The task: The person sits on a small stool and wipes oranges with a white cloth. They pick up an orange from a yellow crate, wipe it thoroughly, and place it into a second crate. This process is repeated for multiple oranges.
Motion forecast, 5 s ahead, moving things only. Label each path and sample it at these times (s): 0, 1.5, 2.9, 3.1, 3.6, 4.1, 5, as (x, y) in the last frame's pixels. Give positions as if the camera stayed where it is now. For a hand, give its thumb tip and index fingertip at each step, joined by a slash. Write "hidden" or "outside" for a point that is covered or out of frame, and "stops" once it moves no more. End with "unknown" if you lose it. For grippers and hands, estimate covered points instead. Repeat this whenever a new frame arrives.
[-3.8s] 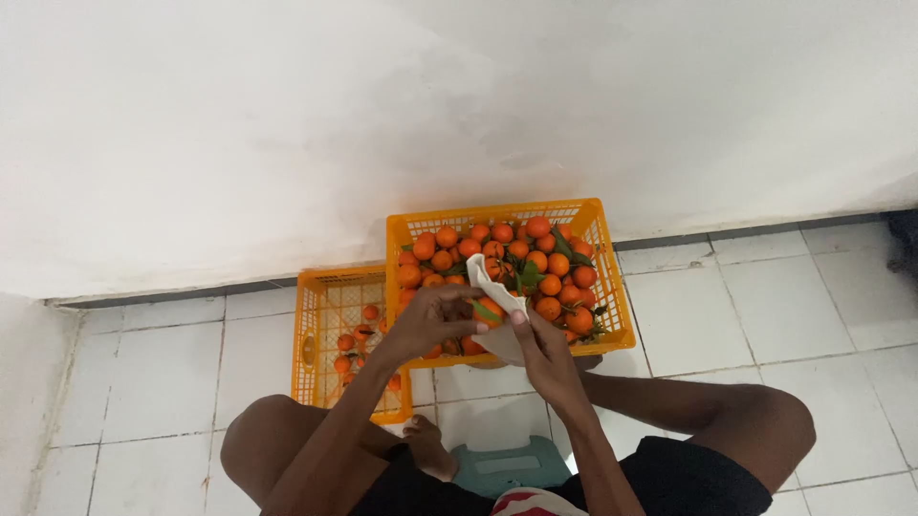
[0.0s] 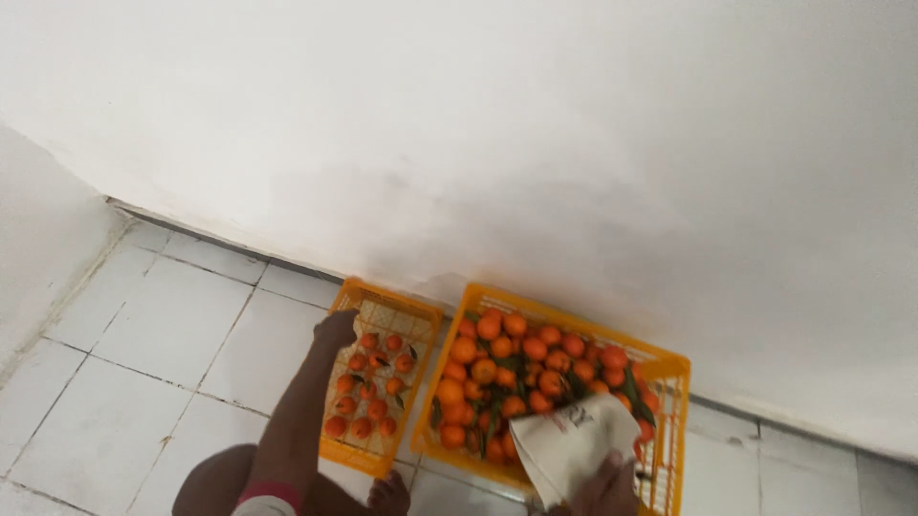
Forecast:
white cloth with printed lettering: (571, 444) (626, 484) (560, 455) (560, 455) (559, 452) (556, 458) (558, 465)
orange: hidden (476, 348) (554, 436) (552, 435) (551, 437) (546, 432) (542, 426)
left hand: (354, 336)/(360, 308) (473, 366)/(475, 329) (549, 460)/(553, 415) (550, 457)/(546, 416) (547, 458)/(540, 419) (543, 452)/(535, 415) (537, 449)/(537, 410)
right hand: (649, 492)/(640, 482) (695, 488)/(662, 459) (590, 466)/(584, 426) (574, 466)/(552, 440) (573, 474)/(565, 441) (564, 481)/(569, 436) (566, 493)/(566, 450)

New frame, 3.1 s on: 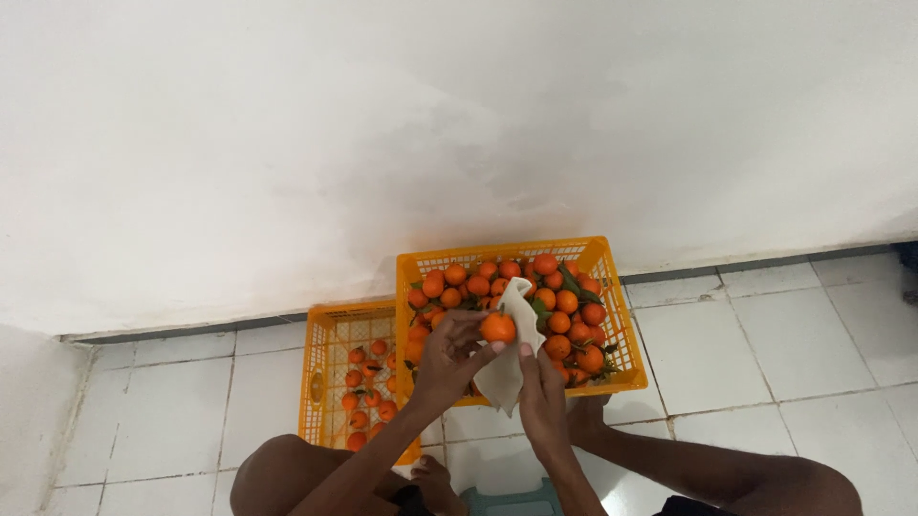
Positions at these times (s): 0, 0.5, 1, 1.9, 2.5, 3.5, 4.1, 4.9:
white cloth with printed lettering: (514, 345) (513, 344) (512, 349) (507, 347) (507, 348) (500, 325) (487, 378) (504, 325)
orange: (498, 330) (497, 331) (494, 330) (486, 324) (492, 340) (482, 316) (488, 319) (484, 325)
left hand: (500, 346)/(490, 318) (498, 346)/(486, 322) (494, 345)/(483, 322) (486, 342)/(480, 315) (490, 357)/(485, 329) (479, 336)/(472, 309) (489, 339)/(484, 301) (484, 341)/(487, 305)
right hand: (524, 347)/(507, 338) (526, 353)/(519, 336) (522, 362)/(519, 330) (521, 367)/(507, 331) (520, 366)/(511, 322) (504, 368)/(493, 330) (504, 368)/(510, 327) (512, 370)/(496, 332)

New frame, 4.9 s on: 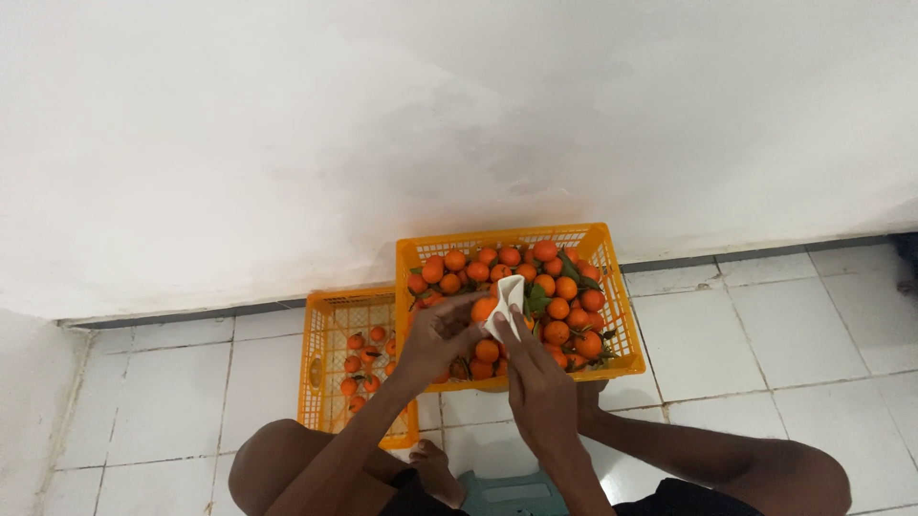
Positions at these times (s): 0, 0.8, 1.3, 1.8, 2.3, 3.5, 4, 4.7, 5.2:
white cloth with printed lettering: (506, 311) (495, 363) (501, 344) (506, 325) (503, 314) (505, 308) (503, 303) (502, 309) (508, 318)
orange: (486, 311) (496, 326) (494, 319) (499, 323) (489, 314) (488, 312) (486, 309) (491, 327) (496, 328)
left hand: (486, 327)/(489, 292) (489, 345)/(488, 297) (484, 333)/(494, 302) (487, 330)/(501, 300) (494, 335)/(485, 302) (476, 322)/(474, 314) (476, 318)/(481, 313) (485, 340)/(489, 308) (500, 345)/(500, 304)
right hand: (513, 356)/(499, 318) (516, 348)/(519, 308) (518, 350)/(515, 308) (519, 348)/(517, 307) (513, 349)/(500, 311) (519, 351)/(503, 316) (513, 349)/(495, 316) (512, 348)/(506, 307) (515, 352)/(507, 314)

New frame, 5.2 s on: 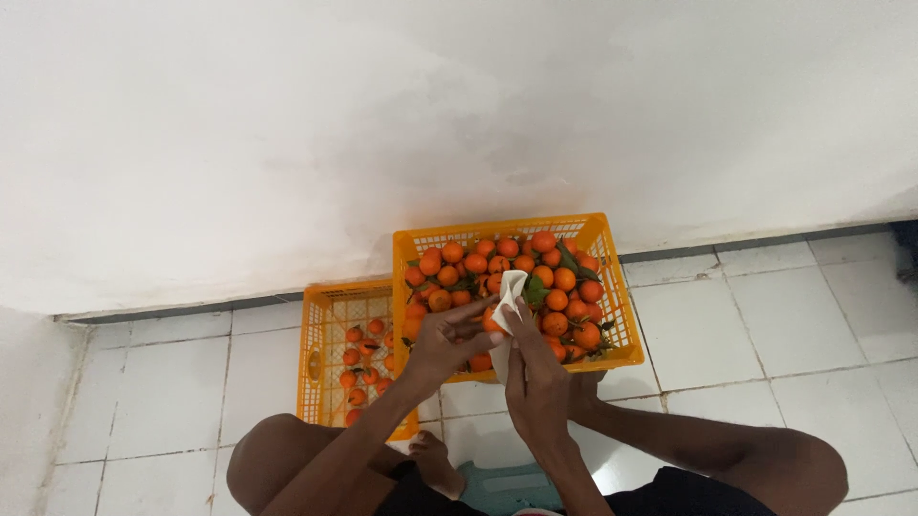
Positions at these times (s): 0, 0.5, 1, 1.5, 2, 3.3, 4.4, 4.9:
white cloth with printed lettering: (506, 310) (498, 316) (502, 317) (494, 316) (482, 324) (502, 307) (471, 360) (478, 359)
orange: (495, 320) (484, 315) (487, 317) (488, 339) (480, 349) (496, 317) stops
left hand: (499, 338)/(499, 296) (490, 334)/(483, 301) (483, 335)/(488, 299) (475, 348)/(483, 280) (467, 347)/(484, 276) (491, 334)/(495, 300) (495, 338)/(495, 299) (499, 345)/(499, 305)
right hand: (514, 344)/(506, 306) (513, 347)/(498, 310) (518, 347)/(502, 313) (513, 343)/(495, 314) (504, 348)/(479, 324) (511, 341)/(519, 300) (515, 333)/(493, 322) (520, 328)/(500, 317)

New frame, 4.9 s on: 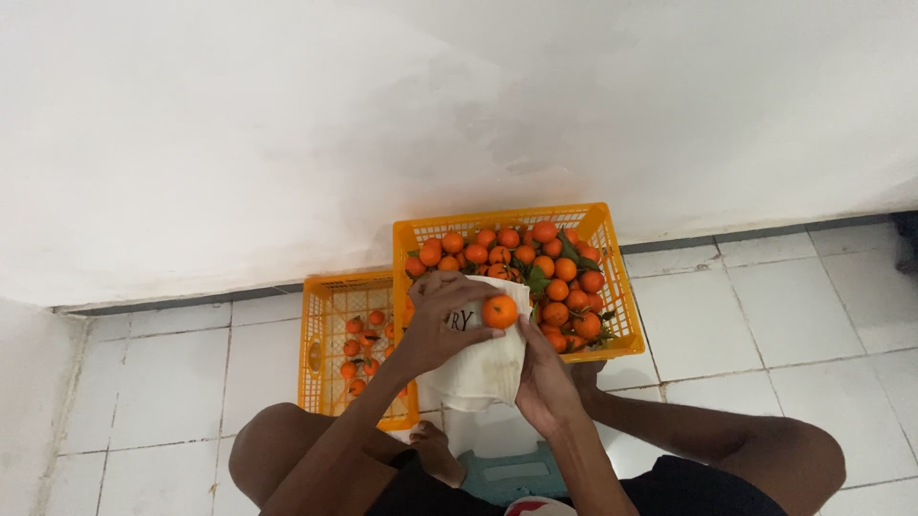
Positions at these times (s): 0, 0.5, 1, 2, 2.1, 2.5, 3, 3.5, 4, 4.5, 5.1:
white cloth with printed lettering: (479, 348) (486, 346) (485, 348) (502, 324) (504, 329) (506, 300) (501, 300) (501, 315) (497, 330) (493, 335) (502, 331)
left hand: (500, 334)/(500, 294) (505, 340)/(509, 302) (507, 336)/(507, 297) (484, 320)/(488, 283) (488, 331)/(497, 294) (483, 317)/(494, 290) (478, 316)/(496, 295) (483, 323)/(501, 300) (493, 314)/(496, 276) (498, 317)/(496, 278) (518, 341)/(507, 303)
right hand: (521, 317)/(501, 306) (523, 323)/(499, 314) (522, 320)/(495, 311) (522, 326)/(511, 294) (524, 321)/(509, 290) (528, 332)/(513, 299) (527, 327)/(506, 293) (526, 327)/(508, 294) (523, 321)/(519, 293) (518, 327)/(520, 290) (536, 321)/(534, 293)

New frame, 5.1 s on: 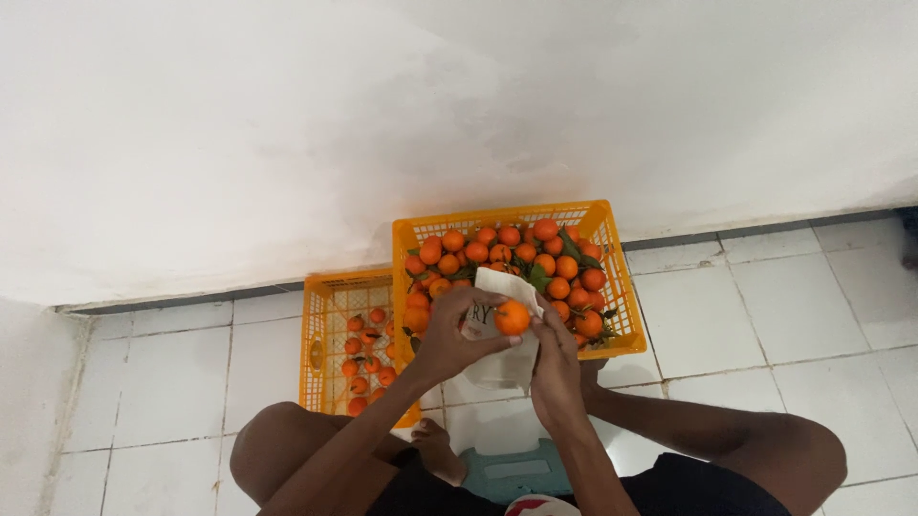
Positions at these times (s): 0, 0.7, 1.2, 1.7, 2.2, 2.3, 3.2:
white cloth with printed lettering: (502, 330) (480, 347) (480, 352) (506, 315) (502, 303) (501, 302) (523, 322)
orange: (512, 317) (504, 305) (501, 302) (496, 305) (499, 321) (498, 318) (348, 242)
left hand: (518, 340)/(507, 302) (504, 327)/(494, 289) (506, 319)/(494, 286) (502, 325)/(494, 287) (499, 339)/(496, 297) (500, 338)/(494, 296) (359, 253)/(339, 238)
right hand: (536, 320)/(534, 292) (519, 322)/(513, 313) (520, 326)/(513, 310) (508, 334)/(520, 293) (518, 333)/(505, 294) (526, 330)/(506, 295) (560, 315)/(560, 289)

